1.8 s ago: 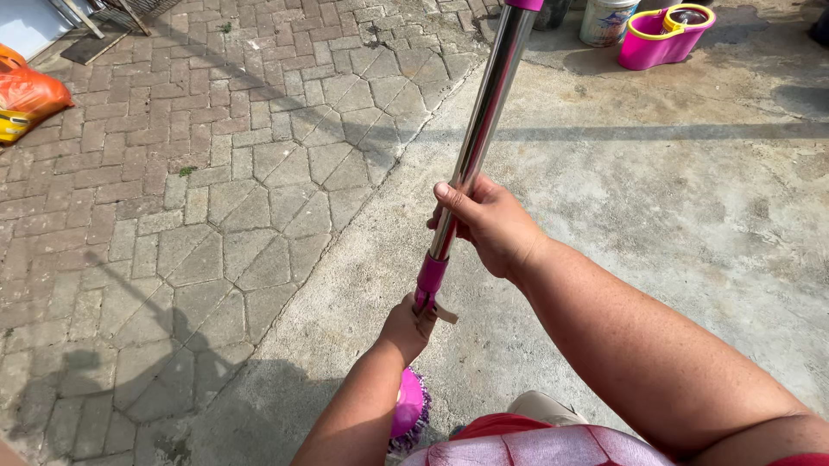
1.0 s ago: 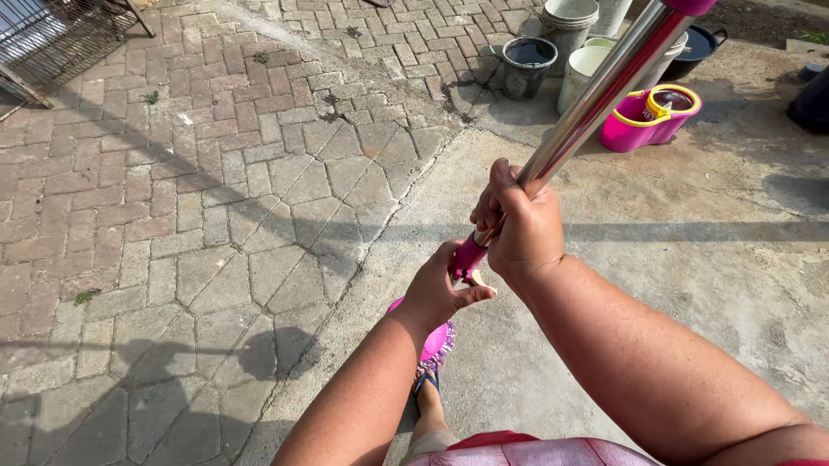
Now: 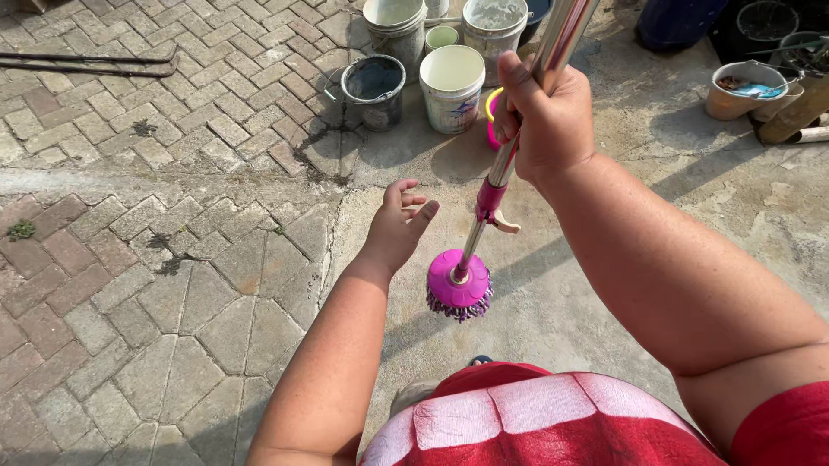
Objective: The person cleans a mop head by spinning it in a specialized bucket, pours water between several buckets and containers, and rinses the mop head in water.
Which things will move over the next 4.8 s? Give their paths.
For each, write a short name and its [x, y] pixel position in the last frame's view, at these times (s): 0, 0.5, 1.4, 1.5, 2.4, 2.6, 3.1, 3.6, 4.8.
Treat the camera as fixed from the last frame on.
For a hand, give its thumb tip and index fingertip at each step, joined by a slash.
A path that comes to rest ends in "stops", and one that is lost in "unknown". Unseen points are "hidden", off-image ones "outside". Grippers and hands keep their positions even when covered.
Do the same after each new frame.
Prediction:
pink spin mop with steel handle: [494, 189] [519, 58] outside outside outside outside outside [527, 24] outside
left hand: [436, 205]/[413, 183] [355, 169]/[356, 169] [406, 88]/[406, 90] [409, 89]/[408, 90] [449, 37]/[450, 38] outside [536, 9]/[540, 16] [516, 52]/[529, 49] outside
right hand: [508, 59]/[521, 95] outside outside outside outside outside outside outside outside

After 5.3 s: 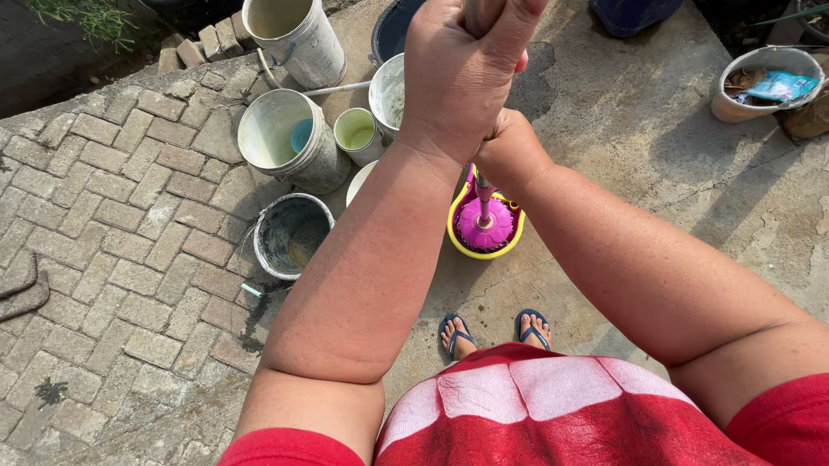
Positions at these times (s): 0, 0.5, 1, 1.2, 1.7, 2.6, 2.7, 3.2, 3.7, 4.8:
pink spin mop with steel handle: [482, 129] [477, 126] [508, 138] [511, 155] [442, 176] [550, 174] [541, 170] [531, 160] [592, 55] [597, 30]
left hand: [541, 2]/[511, 52] [520, 117]/[498, 132] [548, 128]/[532, 137] [546, 145]/[532, 153] [472, 168]/[463, 182] [568, 168]/[559, 137] [561, 191]/[531, 128] [481, 204]/[479, 180] [569, 122]/[562, 108] [574, 91]/[560, 84]
right hand: [449, 148]/[454, 148] [464, 183]/[464, 165] [493, 164]/[479, 165] [496, 189]/[487, 183] [484, 256]/[480, 218] [500, 193]/[507, 185] [502, 185]/[509, 178] [522, 105]/[541, 113] outside outside

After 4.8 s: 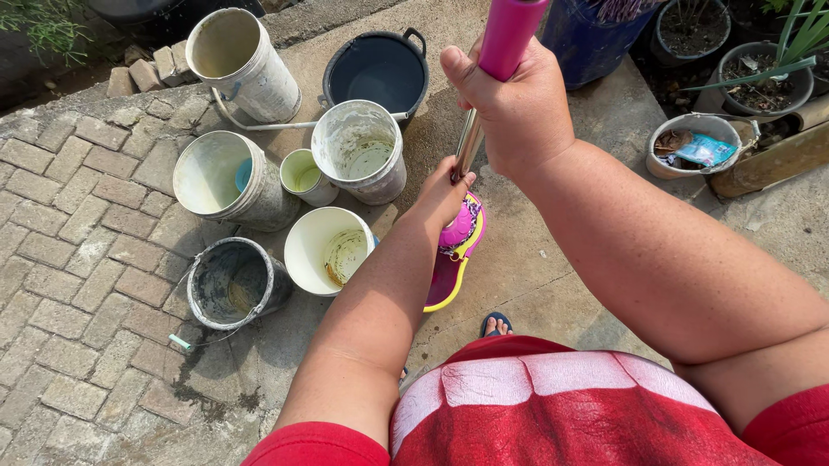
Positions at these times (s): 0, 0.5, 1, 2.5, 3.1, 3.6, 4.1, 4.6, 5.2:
pink spin mop with steel handle: [470, 140] [487, 127] [476, 120] [467, 111] [467, 148] [433, 112] [435, 77] [440, 63] [444, 107]
left hand: [473, 174]/[463, 163] [492, 155]/[483, 125] [496, 134]/[482, 94] [479, 150]/[474, 144] [467, 168]/[471, 168] [483, 79]/[466, 53] [479, 47]/[461, 37] [481, 59]/[456, 48] [453, 126]/[452, 121]
right hand: [445, 60]/[471, 71] [468, 75]/[487, 83] [444, 103]/[463, 102] [440, 88]/[453, 93] [434, 146]/[449, 150] [381, 66]/[389, 59] outside/[404, 9] outside/[422, 10] [417, 90]/[429, 91]

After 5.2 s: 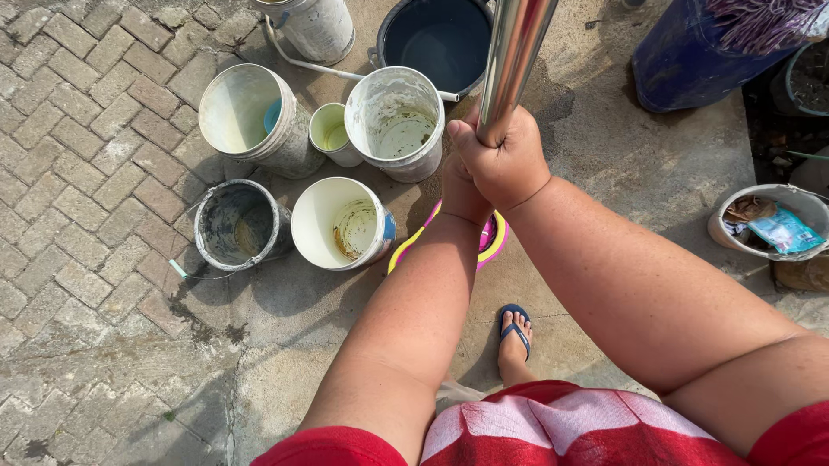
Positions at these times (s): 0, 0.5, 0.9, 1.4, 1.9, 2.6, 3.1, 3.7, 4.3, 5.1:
pink spin mop with steel handle: [488, 140] [450, 181] [446, 185] [420, 176] [459, 146] [491, 150] [513, 131] [505, 148] [472, 165] [363, 170]
left hand: [497, 152]/[498, 144] [465, 208]/[473, 189] [455, 221]/[442, 195] [447, 168]/[445, 148] [498, 126]/[496, 91] [532, 150]/[530, 143] [543, 149]/[539, 141] [507, 176]/[506, 172] [483, 209]/[466, 187] [419, 199]/[411, 201]
right hand: [453, 129]/[467, 133] [424, 183]/[433, 183] [413, 190]/[425, 196] [360, 183]/[375, 106] [403, 84]/[430, 77] [463, 53]/[482, 79] [509, 39]/[530, 51] [478, 128]/[490, 137] [442, 159]/[453, 163] [465, 216]/[464, 205]

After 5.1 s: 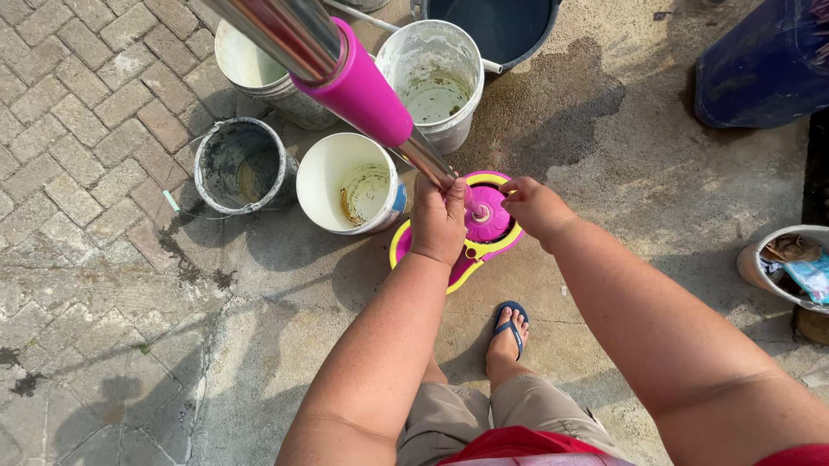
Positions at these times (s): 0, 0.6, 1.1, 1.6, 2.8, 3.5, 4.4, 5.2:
pink spin mop with steel handle: [402, 136] [363, 201] [268, 262] [258, 270] [338, 250] [404, 167] [406, 148] [380, 168]
pink and yellow spin mop bucket: [460, 233] [460, 233] [460, 233] [460, 233] [529, 210] [715, 162] [666, 98] [619, 127]
left hand: [462, 181]/[450, 181] [258, 206]/[259, 181] [314, 232]/[333, 256] [278, 248]/[297, 277] [366, 230]/[370, 258] [437, 149]/[435, 181] [430, 132]/[428, 163] [399, 151]/[402, 179]
right hand: [505, 207]/[504, 193] [424, 221]/[432, 215] [381, 278]/[367, 252] [521, 266]/[523, 269] [571, 256]/[580, 254] [706, 175]/[710, 189] [591, 124]/[598, 126] [662, 160]/[672, 165]

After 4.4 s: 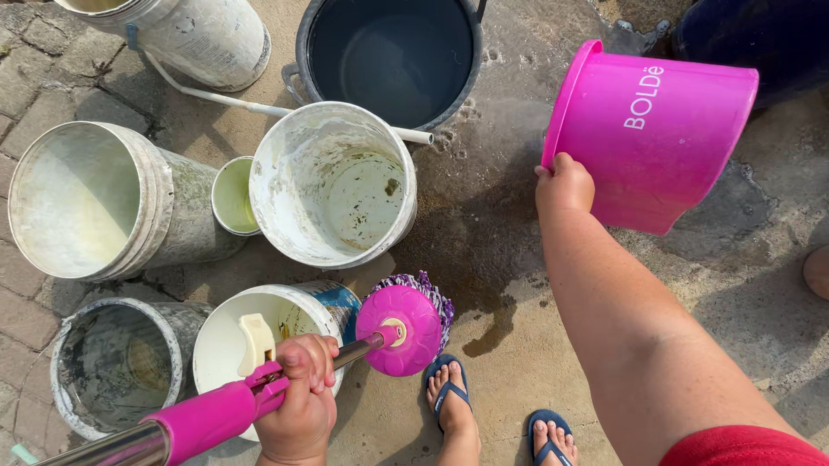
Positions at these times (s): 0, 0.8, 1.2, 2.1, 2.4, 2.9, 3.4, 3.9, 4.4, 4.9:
pink spin mop with steel handle: [253, 397] [218, 446] outside outside outside outside outside outside outside outside
pink and yellow spin mop bucket: [648, 140] [587, 185] [564, 229] [498, 263] stops
large stained white bucket: [334, 185] [334, 185] [334, 185] [334, 185] [334, 185] [334, 185] [334, 185] [334, 185] [388, 239] [372, 251]
left hand: [289, 350]/[309, 385] [247, 394]/[274, 428] [259, 413]/[280, 446] outside outside outside outside outside outside outside
right hand: [543, 170]/[553, 172] [654, 200]/[668, 203] [621, 287]/[603, 287] [524, 302]/[525, 299] [459, 334]/[462, 336] [358, 341]/[365, 345] [319, 301]/[328, 308] [339, 270]/[348, 280] [432, 300]/[449, 304] [415, 297]/[431, 291]

